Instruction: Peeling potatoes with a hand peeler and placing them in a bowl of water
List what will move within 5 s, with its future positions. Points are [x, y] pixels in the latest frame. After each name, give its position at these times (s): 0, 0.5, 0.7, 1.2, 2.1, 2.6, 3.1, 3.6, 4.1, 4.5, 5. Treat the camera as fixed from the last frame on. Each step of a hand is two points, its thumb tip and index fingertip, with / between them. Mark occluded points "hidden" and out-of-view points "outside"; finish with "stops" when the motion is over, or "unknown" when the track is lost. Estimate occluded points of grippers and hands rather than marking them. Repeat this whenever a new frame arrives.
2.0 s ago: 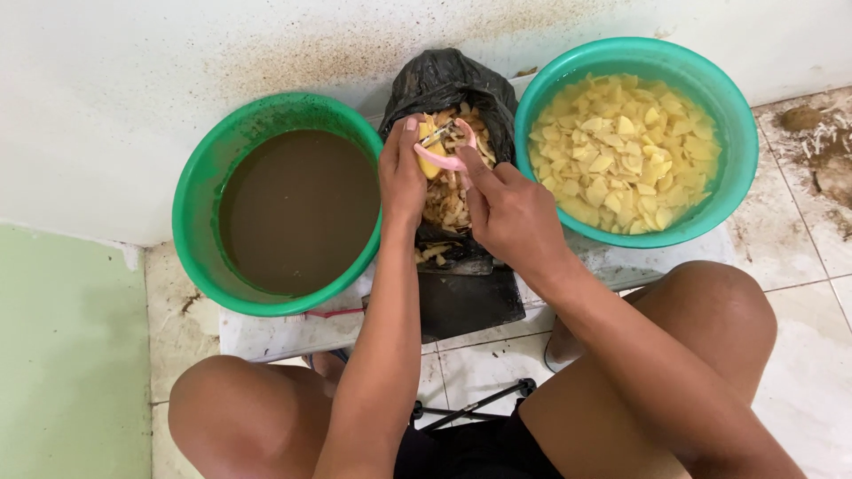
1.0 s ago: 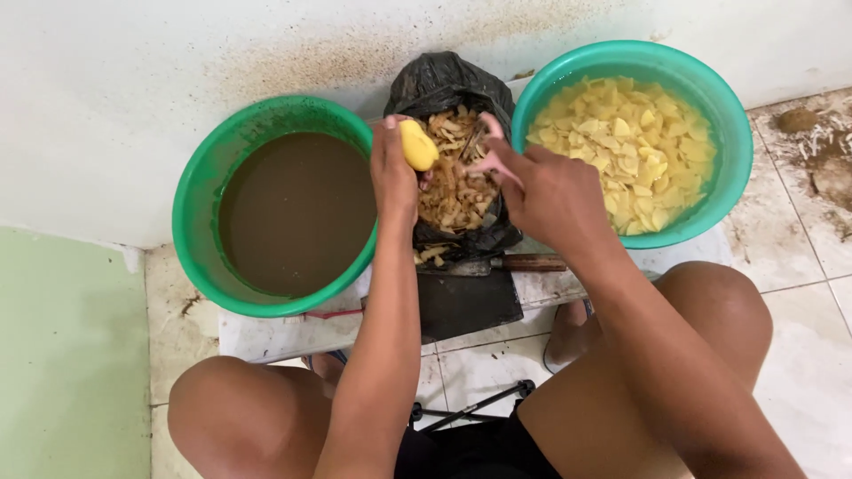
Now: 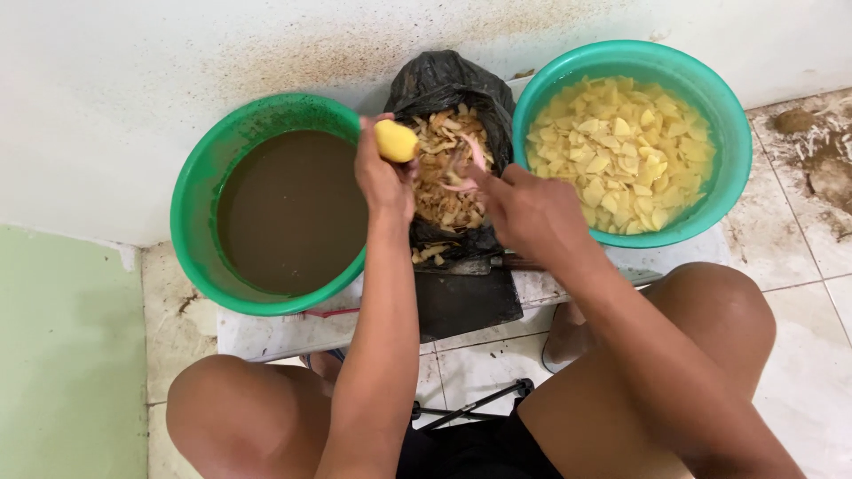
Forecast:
peeled yellow potato: [395, 141] [412, 154] [413, 159] [426, 155] [430, 149] [405, 132] [414, 130] [436, 126] [429, 148] [433, 152] [412, 140]
pink Y-shaped hand peeler: [479, 181] [476, 155] [490, 129] [458, 155] [459, 163] [459, 171] [479, 147] [483, 141] [478, 150] [464, 160] [466, 181]
left hand: [364, 122]/[391, 118] [387, 149]/[399, 119] [395, 146]/[407, 122] [401, 138]/[430, 128] [408, 141]/[431, 135] [381, 120]/[406, 118] [395, 104]/[393, 98] [420, 119]/[435, 103] [395, 122]/[438, 131] [409, 120]/[441, 147] [390, 129]/[410, 136]
right hand: [488, 200]/[464, 168] [496, 167]/[478, 145] [492, 160]/[498, 132] [469, 171]/[465, 142] [471, 187]/[454, 151] [471, 192]/[455, 159] [495, 164]/[474, 131] [491, 152]/[478, 114] [489, 165]/[476, 135] [475, 173]/[462, 148] [474, 193]/[460, 171]

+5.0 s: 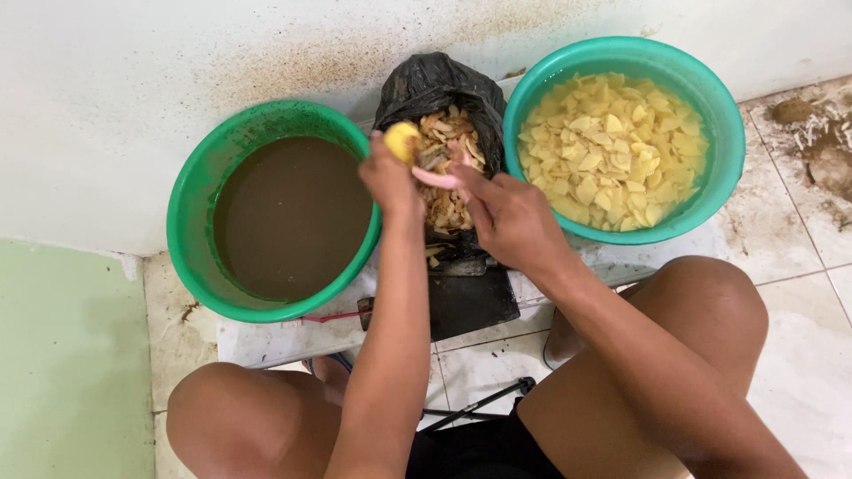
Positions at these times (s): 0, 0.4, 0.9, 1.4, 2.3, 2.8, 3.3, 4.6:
peeled yellow potato: [403, 142] [407, 157] [403, 136] [429, 154] [426, 150] [424, 162] [426, 146] [426, 151]
pink Y-shaped hand peeler: [457, 182] [459, 156] [468, 155] [453, 159] [447, 167] [448, 167] [453, 168] [457, 176]
left hand: [381, 132]/[402, 139] [383, 124]/[414, 141] [368, 112]/[413, 135] [395, 127]/[438, 137] [392, 141]/[429, 145] [397, 126]/[430, 127] [407, 128]/[433, 133] [408, 137]/[426, 139]
right hand: [465, 195]/[451, 173] [467, 167]/[454, 136] [479, 171]/[463, 145] [465, 175]/[452, 140] [457, 187]/[443, 149] [462, 187]/[445, 148] [467, 187]/[451, 151] [468, 192]/[454, 168]

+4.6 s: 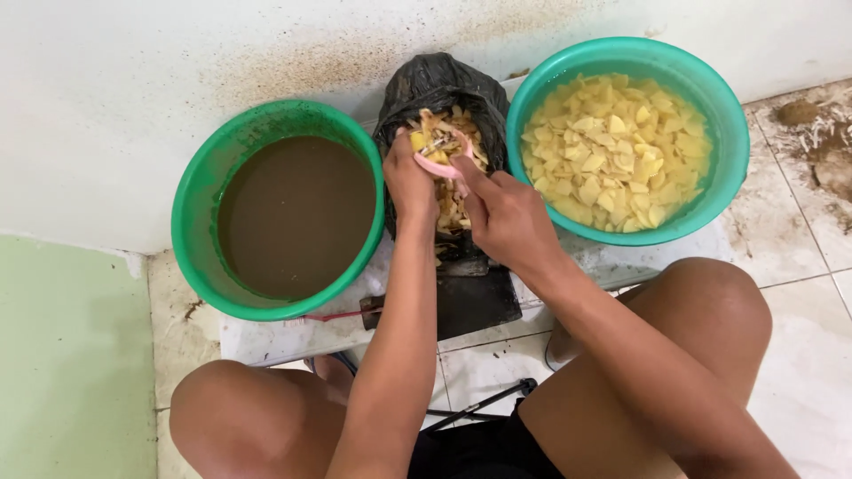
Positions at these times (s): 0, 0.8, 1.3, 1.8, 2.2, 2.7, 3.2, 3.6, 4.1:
peeled yellow potato: [426, 148] [402, 141] [413, 146] [407, 140] [399, 142] [401, 155] [426, 158] [411, 153] [390, 148]
pink Y-shaped hand peeler: [457, 173] [472, 145] [451, 162] [469, 171] [480, 172] [454, 158] [446, 159] [438, 175] [460, 169]
left hand: [408, 133]/[426, 135] [367, 120]/[399, 116] [391, 120]/[410, 132] [380, 116]/[397, 126] [358, 120]/[384, 114] [345, 138]/[401, 122] [393, 139]/[424, 130] [391, 142]/[407, 138] [345, 123]/[394, 119]
right hand: [468, 189]/[454, 164] [480, 164]/[471, 128] [464, 183]/[446, 145] [477, 187]/[462, 161] [495, 191]/[479, 150] [464, 175]/[451, 130] [450, 171]/[438, 142] [453, 189]/[431, 155] [471, 184]/[449, 142]

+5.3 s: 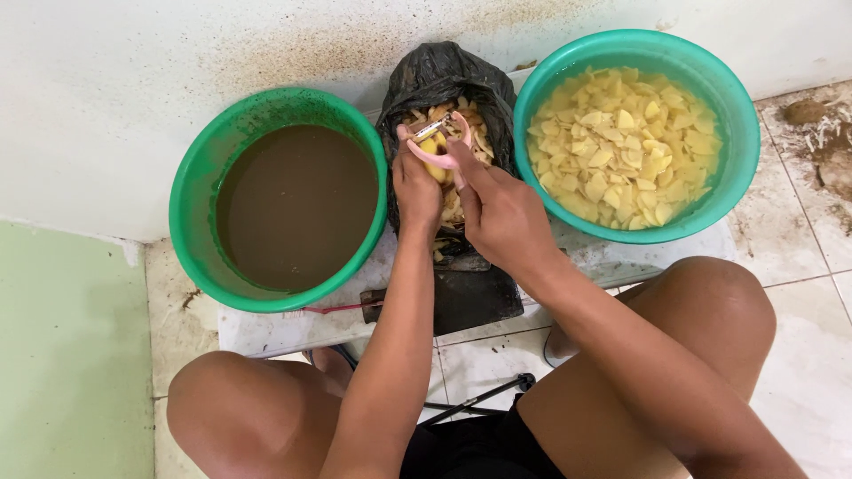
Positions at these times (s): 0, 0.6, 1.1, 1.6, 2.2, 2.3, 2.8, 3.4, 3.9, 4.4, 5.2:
peeled yellow potato: [434, 156] [394, 138] [416, 145] [439, 151] [400, 140] [404, 140] [454, 140] [443, 160] [443, 160] [445, 155] [410, 147]
pink Y-shaped hand peeler: [453, 161] [448, 196] [472, 163] [463, 155] [477, 191] [475, 176] [486, 142] [464, 157] [463, 166] [463, 172] [462, 192]
left hand: [400, 131]/[443, 142] [361, 127]/[392, 127] [398, 120]/[416, 111] [408, 132]/[437, 120] [363, 123]/[406, 120] [372, 123]/[401, 117] [468, 157]/[446, 135] [425, 153]/[443, 139] [411, 140]/[434, 130] [412, 155]/[433, 146] [392, 136]/[391, 129]
right hand: [466, 180]/[449, 137] [457, 211]/[442, 169] [485, 184]/[463, 136] [473, 170]/[460, 133] [483, 209]/[469, 180] [484, 198]/[469, 158] [491, 164]/[481, 157] [466, 176]/[480, 133] [472, 181]/[466, 142] [474, 193]/[463, 151] [468, 211]/[461, 194]

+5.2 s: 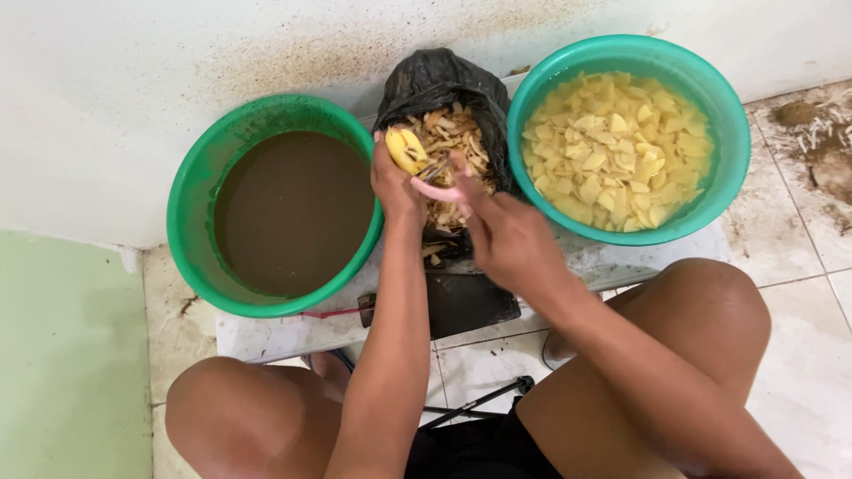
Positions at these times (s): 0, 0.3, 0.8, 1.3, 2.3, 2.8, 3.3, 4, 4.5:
peeled yellow potato: [406, 150] [417, 153] [434, 158] [396, 140] [415, 153] [415, 148] [400, 148] [418, 155] [430, 145]
pink Y-shaped hand peeler: [457, 194] [490, 148] [462, 163] [460, 178] [448, 188] [460, 167] [447, 195] [477, 167] [452, 279]
left hand: [387, 140]/[387, 133] [389, 129]/[425, 126] [398, 136]/[444, 154] [368, 123]/[392, 128] [382, 136]/[419, 132] [384, 120]/[420, 121] [366, 133]/[395, 127] [391, 126]/[427, 139] [427, 148]/[417, 126]
right hand: [463, 213]/[456, 196] [499, 173]/[487, 129] [472, 181]/[463, 143] [470, 204]/[463, 166] [451, 208]/[440, 170] [478, 184]/[461, 146] [459, 205]/[444, 169] [487, 182]/[480, 144] [458, 286]/[460, 270]

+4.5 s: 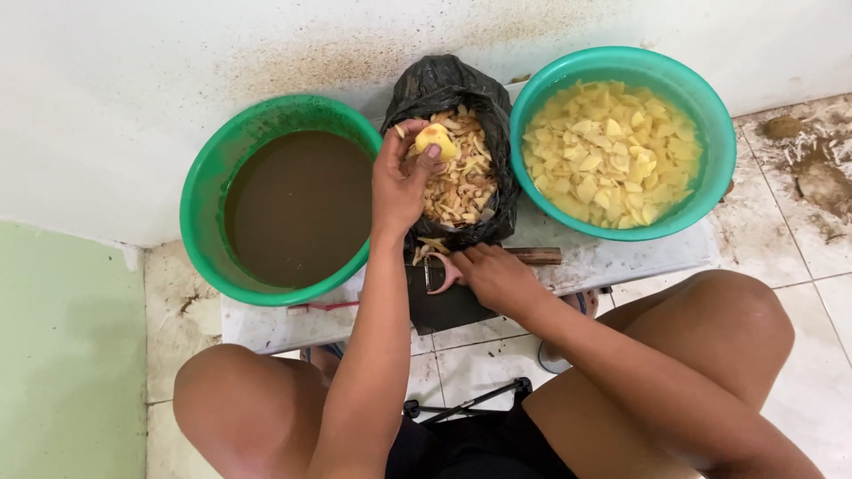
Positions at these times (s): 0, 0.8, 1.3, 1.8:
peeled yellow potato: [435, 142] [495, 142] [611, 86] [626, 76]
left hand: [432, 145]/[423, 125] [442, 134]/[459, 177] [461, 154]/[450, 155] [450, 195]/[457, 171]
right hand: [459, 282]/[461, 266] [498, 138]/[488, 121] [608, 80]/[639, 51] [673, 98]/[661, 104]

